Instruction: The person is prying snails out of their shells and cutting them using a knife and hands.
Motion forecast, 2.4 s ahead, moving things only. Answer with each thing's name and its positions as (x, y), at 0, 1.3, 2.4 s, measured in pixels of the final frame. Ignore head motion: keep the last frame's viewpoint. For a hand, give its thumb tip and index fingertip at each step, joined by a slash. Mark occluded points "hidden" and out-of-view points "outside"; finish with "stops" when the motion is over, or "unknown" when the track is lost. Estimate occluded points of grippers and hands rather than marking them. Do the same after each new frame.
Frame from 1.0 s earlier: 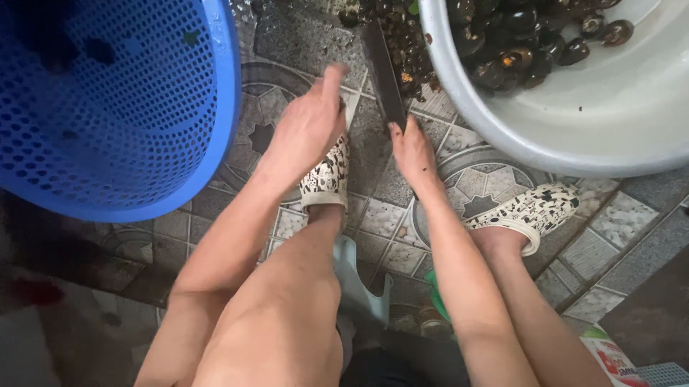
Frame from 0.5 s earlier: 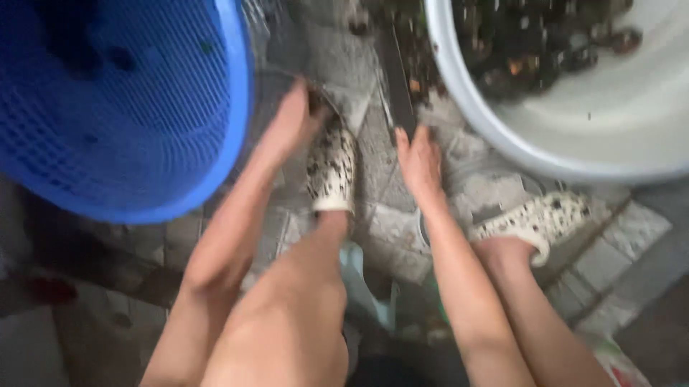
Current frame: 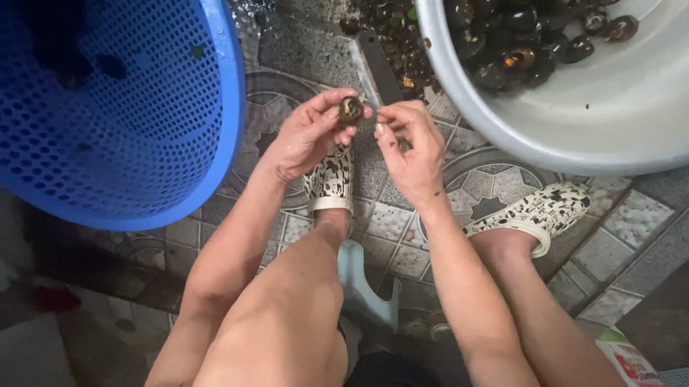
dark brown snail: (351, 110) (368, 122) (369, 125)
left hand: (336, 110)/(353, 92) (354, 126)/(371, 108) (364, 132)/(374, 114)

